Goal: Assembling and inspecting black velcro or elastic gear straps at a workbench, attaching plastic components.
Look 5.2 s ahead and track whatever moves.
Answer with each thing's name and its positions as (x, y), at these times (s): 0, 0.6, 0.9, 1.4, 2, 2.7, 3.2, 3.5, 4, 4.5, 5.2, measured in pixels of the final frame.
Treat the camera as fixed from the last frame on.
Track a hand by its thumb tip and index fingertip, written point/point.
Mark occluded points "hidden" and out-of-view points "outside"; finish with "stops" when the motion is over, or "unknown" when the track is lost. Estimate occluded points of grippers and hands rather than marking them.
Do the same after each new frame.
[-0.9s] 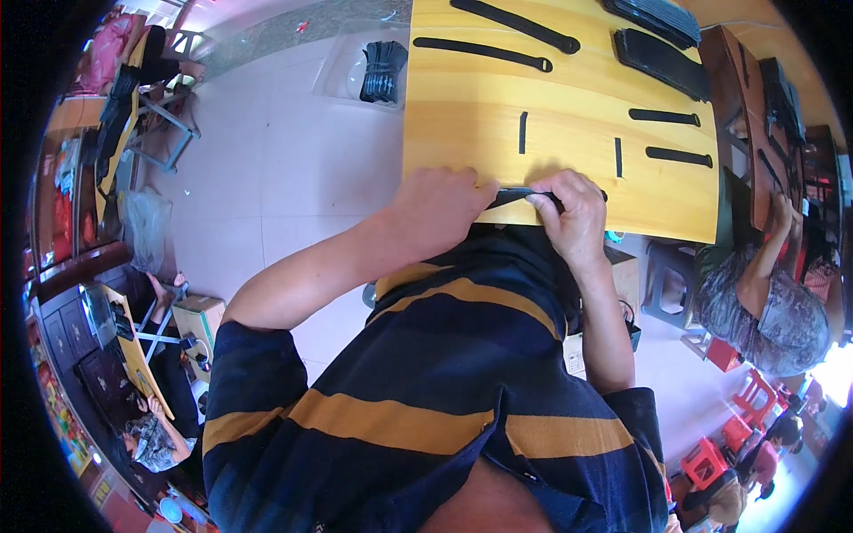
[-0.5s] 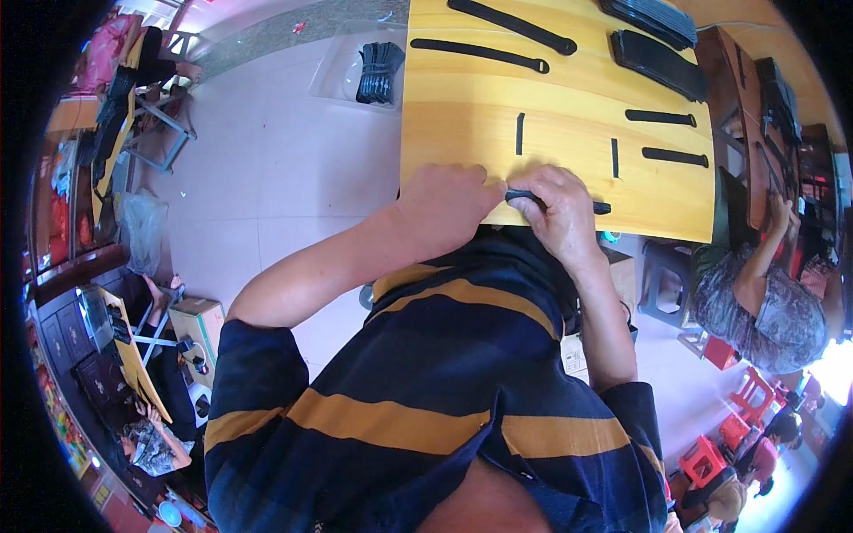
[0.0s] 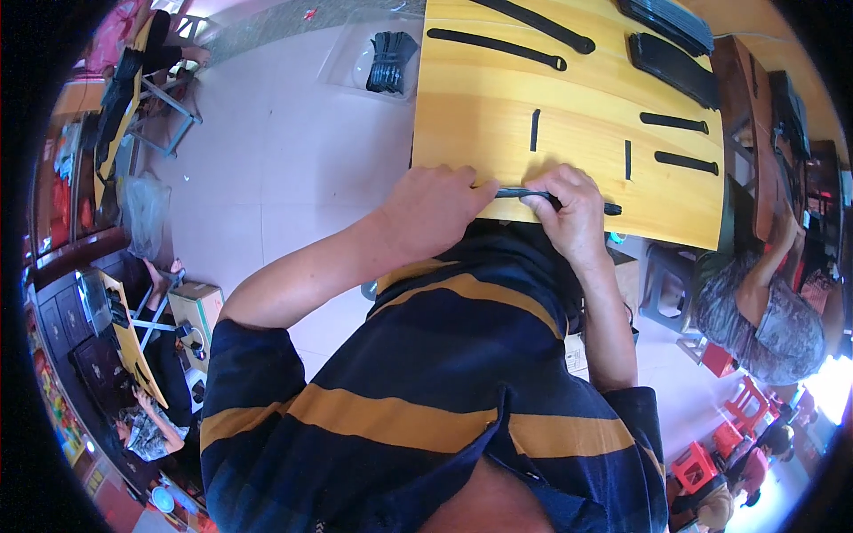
black strap with printed logo: (536, 195) (530, 193) (529, 191) (532, 193) (590, 207) (625, 197) (553, 205) (609, 215) (616, 198) (521, 212) (526, 236)
plain black velcro strap: hidden hidden hidden hidden hidden hidden hidden hidden hidden (542, 117) outside
yellow and black screwdriver: hidden hidden hidden hidden hidden hidden (487, 112) (419, 45) (399, 49) (368, 57) (237, 52)
left hand: (465, 207)/(492, 186) (453, 210)/(479, 187) (449, 203)/(473, 183) (456, 199)/(484, 179) (492, 216)/(526, 198) (503, 234)/(555, 224) (474, 131)/(531, 111) (438, 48)/(452, 3) (585, 286)/(603, 254) (421, 15)/(408, 23) outside
right hand: (527, 199)/(535, 190) (528, 198)/(536, 190) (529, 198)/(535, 190) (527, 198)/(535, 189) (517, 238)/(527, 229) (551, 232)/(545, 241) (548, 292)/(547, 299) (577, 287)/(569, 296) (582, 265)/(566, 270) (566, 303)/(575, 301) (561, 310)/(559, 318)

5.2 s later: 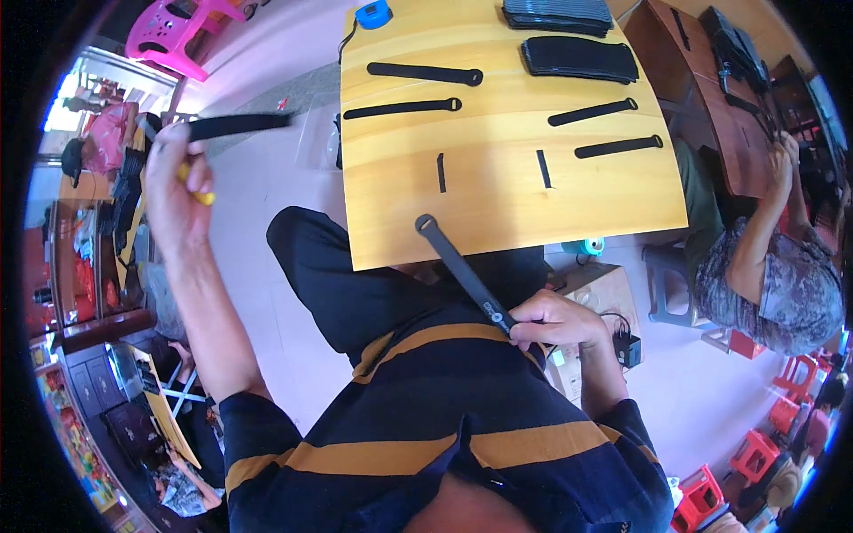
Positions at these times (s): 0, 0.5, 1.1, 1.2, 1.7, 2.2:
black strap with printed logo: (462, 272) (483, 280) (484, 283) (484, 286) (482, 298) (462, 271)
plain black velcro strap: (233, 125) (696, 192) (630, 180) (631, 179) (629, 169) (612, 174)
yellow and black screwdriver: (191, 179) (663, 143) (585, 145) (587, 146) (595, 156) (518, 174)
left hand: (175, 131)/(184, 125) (680, 178)/(674, 171) (588, 161)/(580, 159) (586, 164)/(578, 161) (594, 166)/(581, 162) (523, 197)/(511, 184)
right hand: (511, 334)/(517, 343) (511, 341)/(516, 350) (515, 328)/(522, 338) (514, 326)/(523, 335) (506, 319)/(519, 326) (476, 313)/(482, 324)

